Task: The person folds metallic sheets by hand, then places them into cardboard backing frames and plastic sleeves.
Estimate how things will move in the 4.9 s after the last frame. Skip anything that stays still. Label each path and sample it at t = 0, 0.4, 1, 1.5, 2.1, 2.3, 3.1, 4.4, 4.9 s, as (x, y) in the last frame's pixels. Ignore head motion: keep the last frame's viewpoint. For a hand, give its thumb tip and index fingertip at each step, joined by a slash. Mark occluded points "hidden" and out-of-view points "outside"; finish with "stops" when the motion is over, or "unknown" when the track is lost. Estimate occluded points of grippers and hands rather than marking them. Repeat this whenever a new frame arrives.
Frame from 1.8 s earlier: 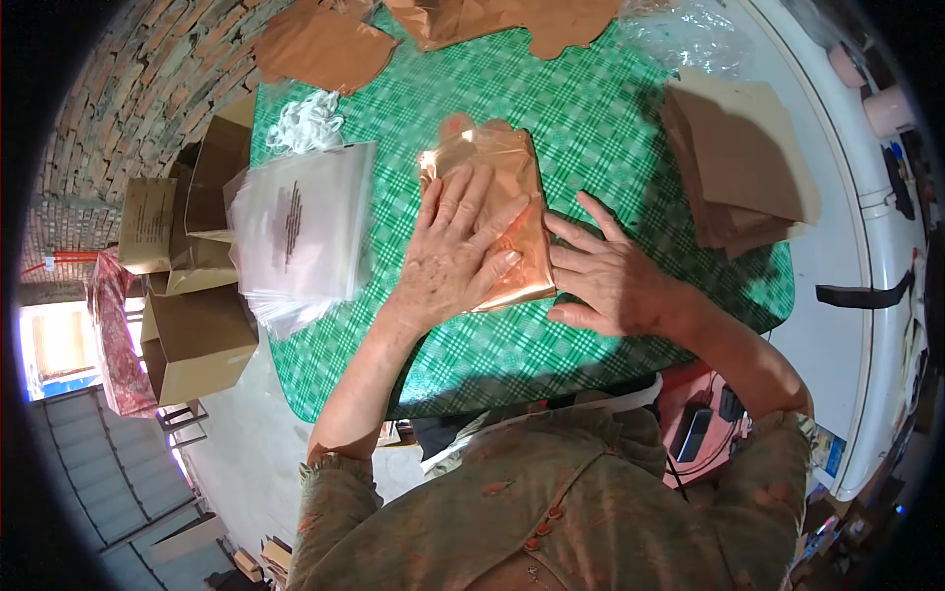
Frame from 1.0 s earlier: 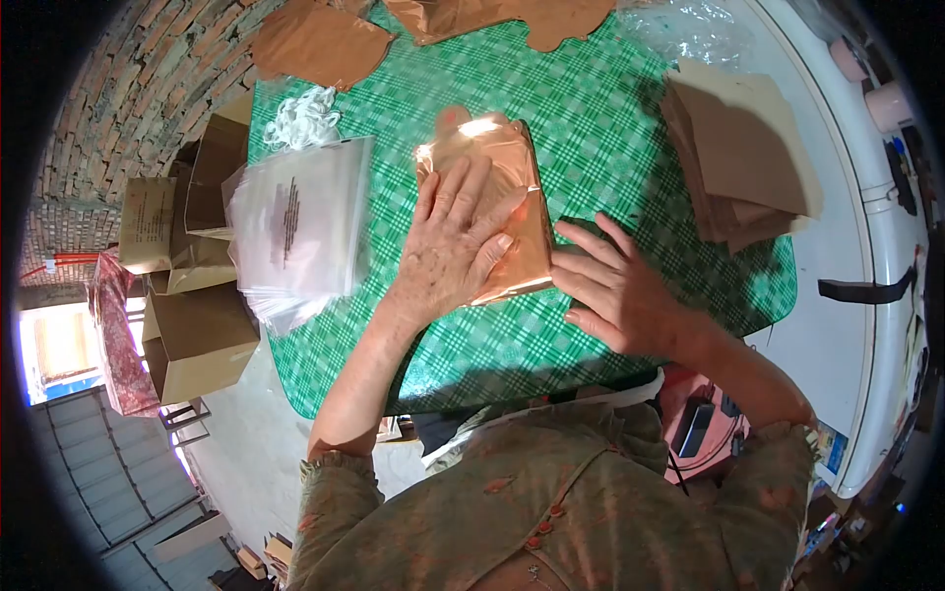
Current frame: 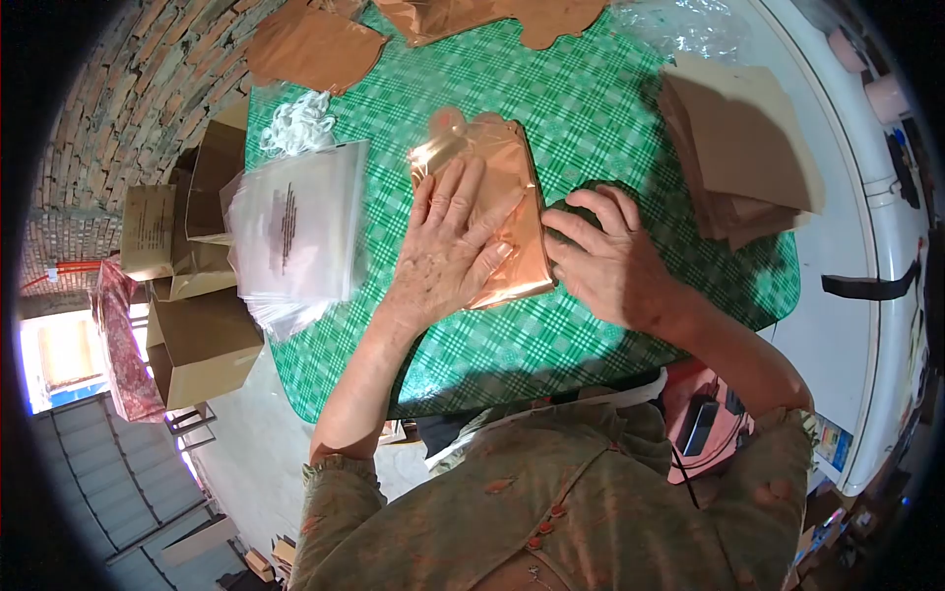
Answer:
left hand: (506, 242)/(517, 191) (510, 247)/(519, 193) (509, 243)/(519, 194) (510, 247)/(518, 195) (506, 246)/(517, 194) (506, 246)/(516, 195) (482, 236)/(480, 177) (489, 296)/(443, 224) (492, 297)/(449, 225)
right hand: (565, 275)/(548, 240) (560, 279)/(542, 243) (559, 285)/(540, 246) (555, 305)/(559, 291) (514, 328)/(523, 240) (528, 348)/(537, 266) (450, 204)/(459, 142) (460, 201)/(462, 153) (449, 222)/(430, 176)

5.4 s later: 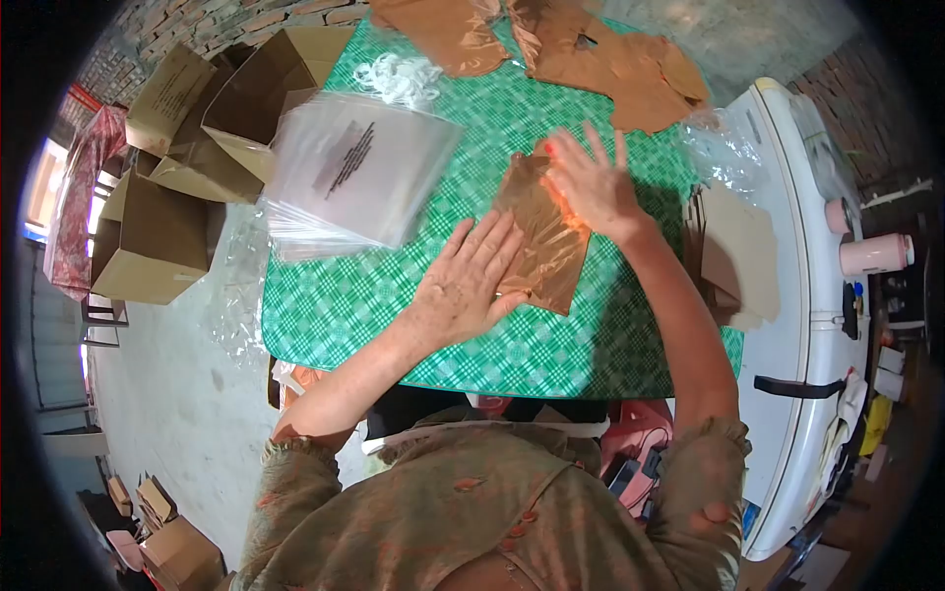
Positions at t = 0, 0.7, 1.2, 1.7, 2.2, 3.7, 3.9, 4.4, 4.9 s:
copper foil sheet: (543, 230) (543, 228) (544, 232) (546, 227) (547, 214) (512, 360) (513, 349) (510, 345) (507, 337)
right hand: (552, 172)/(554, 137) (572, 185)/(592, 174) (576, 189)/(586, 202) (568, 179)/(570, 180) (576, 215)/(565, 201) (559, 400)/(551, 376) (561, 393)/(554, 372) (562, 380)/(554, 368) (558, 371)/(554, 358)

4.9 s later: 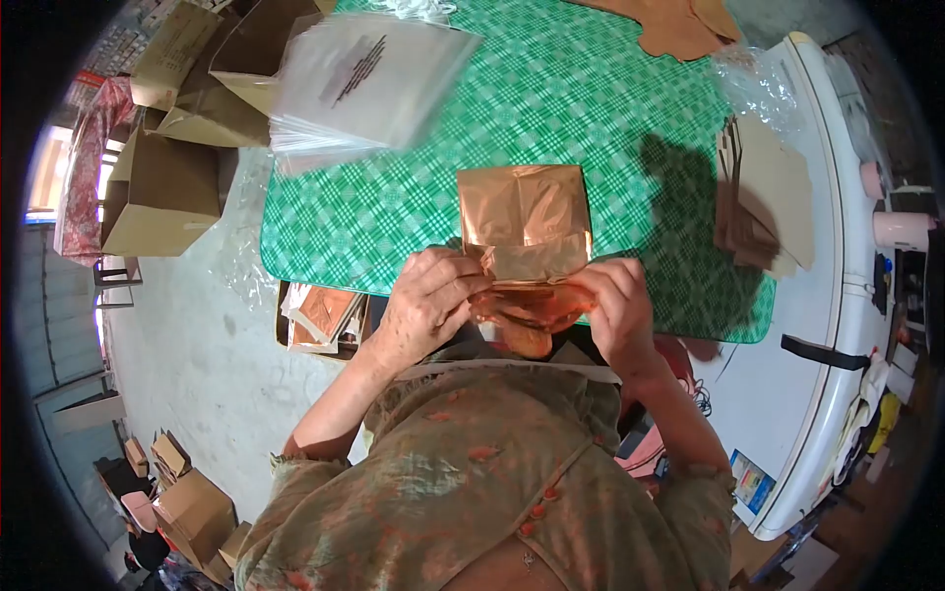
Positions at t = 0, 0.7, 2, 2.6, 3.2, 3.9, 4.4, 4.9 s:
copper foil sheet: (526, 248) (527, 227) (525, 224) (526, 226) (517, 221) (524, 224) stops
left hand: (474, 303)/(484, 281) (484, 261)/(473, 263) (559, 316)/(575, 230) (557, 313)/(571, 235) (553, 315)/(553, 259) (558, 310)/(572, 238) (557, 305)/(573, 234) (557, 300)/(571, 224)
right hand: (581, 293)/(577, 275) (581, 257)/(587, 258) (576, 256)/(584, 258) (576, 249)/(585, 231) (506, 233)/(476, 191) (559, 211)/(544, 157) (567, 250)/(560, 188) (551, 311)/(581, 228)

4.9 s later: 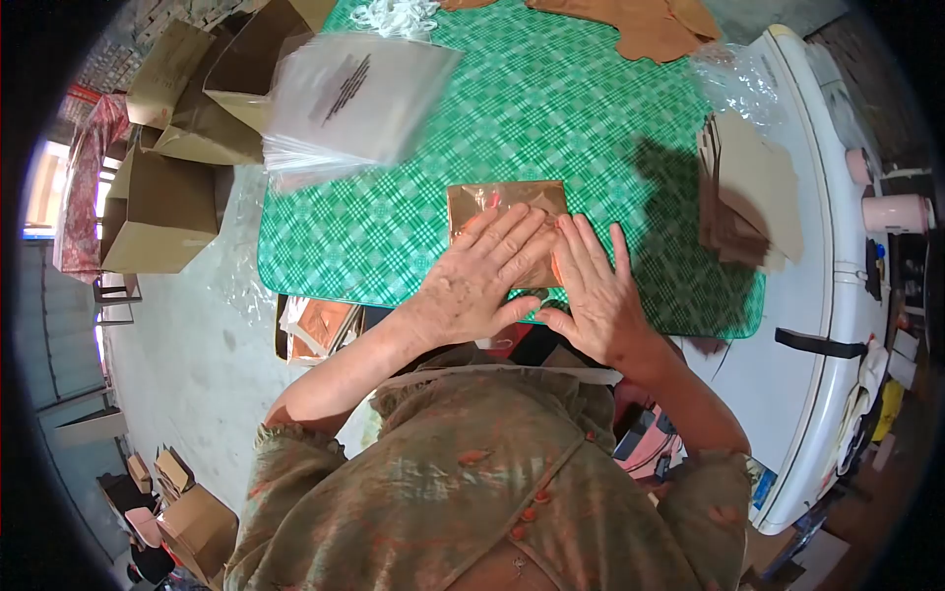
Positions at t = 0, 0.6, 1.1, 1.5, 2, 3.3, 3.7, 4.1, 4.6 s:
copper foil sheet: (508, 235) (515, 233) (517, 231) (510, 238) (510, 237) (527, 284) (530, 290) (515, 316) (499, 347)
left hand: (541, 304)/(551, 229) (531, 300)/(550, 232) (533, 296)/(552, 227) (537, 302)/(544, 233) (537, 300)/(547, 233) (511, 360)/(552, 310) (504, 340)/(528, 272) (430, 349)/(420, 310) (467, 344)/(473, 337)
right hand: (537, 315)/(562, 233) outside unknown

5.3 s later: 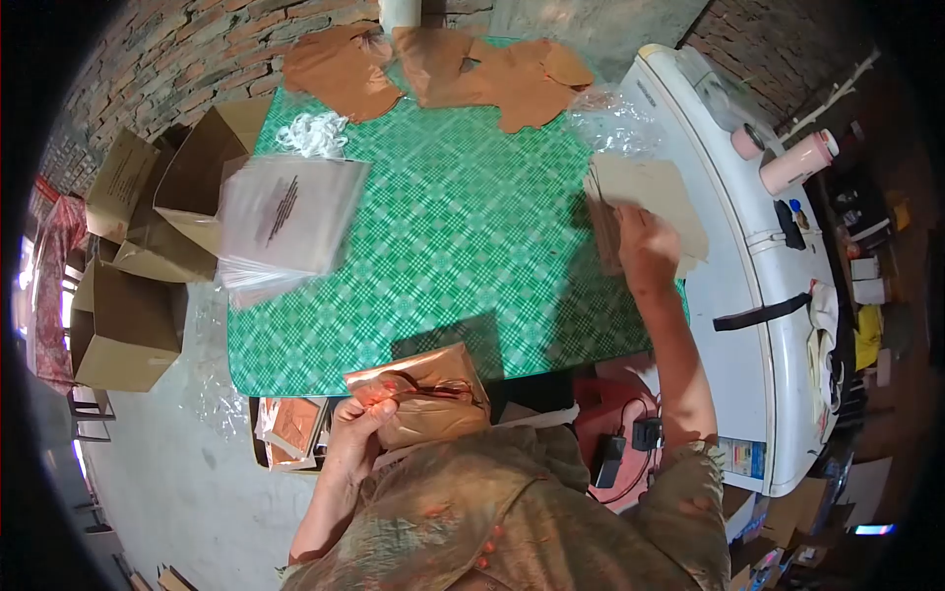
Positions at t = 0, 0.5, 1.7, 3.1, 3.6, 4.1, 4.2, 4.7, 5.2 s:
copper foil sheet: (419, 396) (364, 375) (346, 367) (300, 327) (300, 341) (302, 331) (310, 322) (438, 234) (465, 275)
brown cardboard backing card: (650, 205) (504, 218) (518, 185) (455, 279) stops
small white ribbon coil: hidden hidden hidden hidden (309, 136) (423, 193) (441, 223) (460, 260) hidden
left hand: (388, 407)/(388, 396) (324, 389)/(334, 374) (315, 382)/(322, 365) (275, 343)/(281, 330) (271, 356)/(284, 334) (274, 347)/(283, 326) (279, 337)/(283, 317) (416, 260)/(423, 239) (424, 296)/(451, 277)
right hand: (621, 218)/(621, 213) (505, 252)/(501, 245) (538, 239)/(527, 233) (373, 177)/(370, 171) (316, 140)/(314, 134) (450, 196)/(443, 189) (468, 225)/(459, 214) (527, 223)/(508, 222) (498, 239)/(497, 222)

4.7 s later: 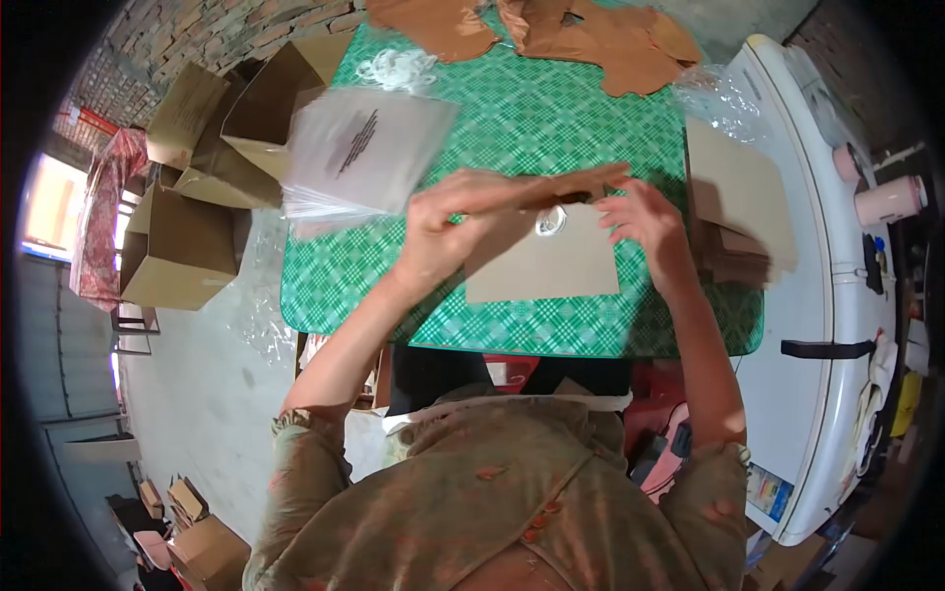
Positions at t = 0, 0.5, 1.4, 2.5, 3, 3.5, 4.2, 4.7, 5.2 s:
copper foil sheet: (529, 189) (549, 237) (538, 234) stops
left hand: (501, 214)/(512, 192) (502, 253)/(535, 238) (544, 289)/(560, 221) (558, 280)/(572, 210) stops
right hand: (625, 194)/(604, 189) (590, 205)/(590, 187) (610, 229)/(611, 199) (600, 268)/(594, 222) (592, 277)/(587, 237) (589, 280)/(584, 241) (595, 291)/(591, 249) stops

